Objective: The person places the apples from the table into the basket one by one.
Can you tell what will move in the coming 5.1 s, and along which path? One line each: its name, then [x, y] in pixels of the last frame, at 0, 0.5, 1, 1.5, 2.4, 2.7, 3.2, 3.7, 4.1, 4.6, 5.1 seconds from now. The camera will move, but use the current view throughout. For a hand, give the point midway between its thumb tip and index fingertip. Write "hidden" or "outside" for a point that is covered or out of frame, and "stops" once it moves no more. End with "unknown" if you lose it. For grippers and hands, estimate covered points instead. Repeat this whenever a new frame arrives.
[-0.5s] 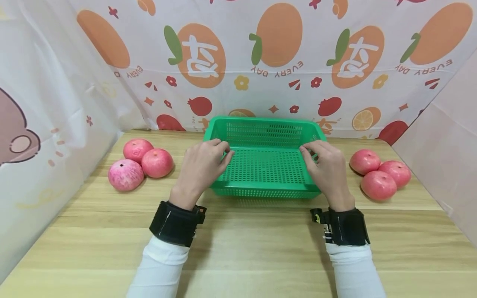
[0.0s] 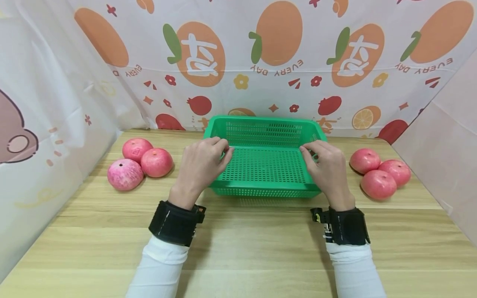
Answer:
left hand: [216, 151] [216, 149] [215, 150] [215, 149] [215, 149] [211, 148] [195, 141] [172, 135] [168, 131] [168, 133] [167, 136]
right hand: [290, 148] [291, 147] [307, 146] [321, 151] [322, 157] stops

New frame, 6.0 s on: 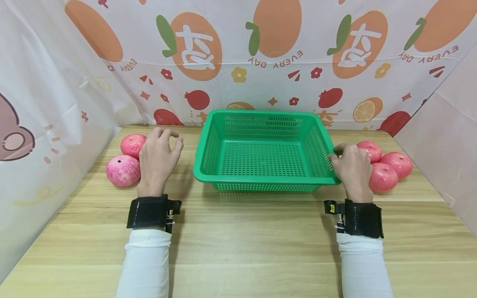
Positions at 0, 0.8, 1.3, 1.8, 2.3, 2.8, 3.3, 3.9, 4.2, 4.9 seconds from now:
red apple: [155, 158] [155, 158] [155, 158] [155, 158] [155, 158] [160, 160] [163, 162] [166, 151] [167, 151] [176, 140]
left hand: [163, 136] [161, 140] [156, 145] [156, 148] [156, 152] [156, 155] [159, 160] [159, 147] [161, 147] [167, 136]

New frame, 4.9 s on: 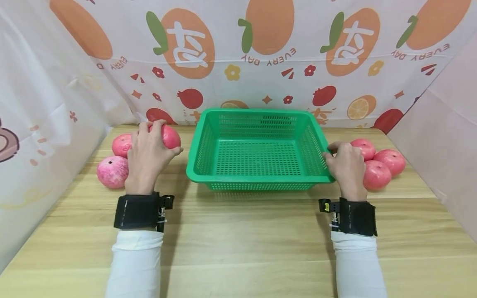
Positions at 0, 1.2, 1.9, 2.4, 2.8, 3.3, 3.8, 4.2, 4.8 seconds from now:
red apple: [165, 139] [187, 120] [195, 115] [197, 111] [204, 107] [211, 106] [220, 102] [224, 107] [223, 114]
left hand: [159, 135] [181, 119] [190, 114] [190, 109] [198, 105] [205, 105] [214, 102] [218, 106] [217, 114]

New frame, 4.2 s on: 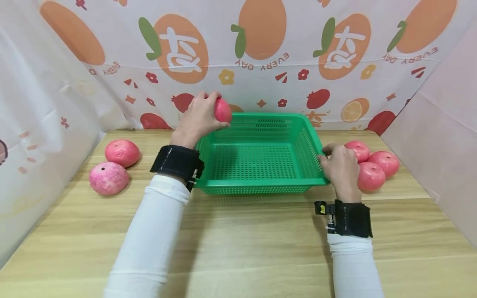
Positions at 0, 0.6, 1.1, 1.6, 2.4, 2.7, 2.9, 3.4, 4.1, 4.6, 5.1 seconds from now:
red apple: [218, 111] [218, 118] [218, 121] [218, 127] [219, 133] [221, 135] [221, 138] [223, 143] [224, 147] stops
left hand: [212, 110] [211, 118] [211, 120] [211, 125] [212, 134] [214, 135] [214, 136] [214, 141] [210, 142] [211, 143] [217, 133]

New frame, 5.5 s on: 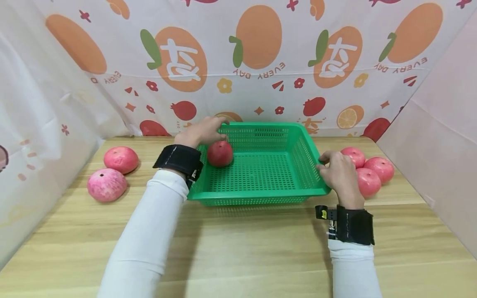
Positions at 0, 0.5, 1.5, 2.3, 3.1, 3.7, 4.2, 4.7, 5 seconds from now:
left hand: [216, 131] [208, 122] [187, 128] [177, 135] [155, 147] [144, 152] [131, 158] [118, 155] [121, 158]

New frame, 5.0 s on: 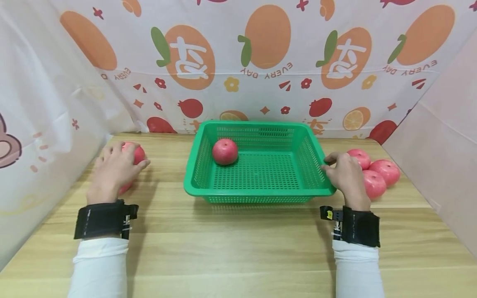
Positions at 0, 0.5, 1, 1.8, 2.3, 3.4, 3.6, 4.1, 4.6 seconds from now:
mottled pink apple: [117, 181] [117, 181] [117, 179] [120, 179] [118, 153] [144, 147] [154, 144] [171, 134] [185, 128]
left hand: [129, 153] [120, 161] [112, 171] [112, 174] [106, 151] [130, 140] [136, 137] [159, 130] [172, 124]

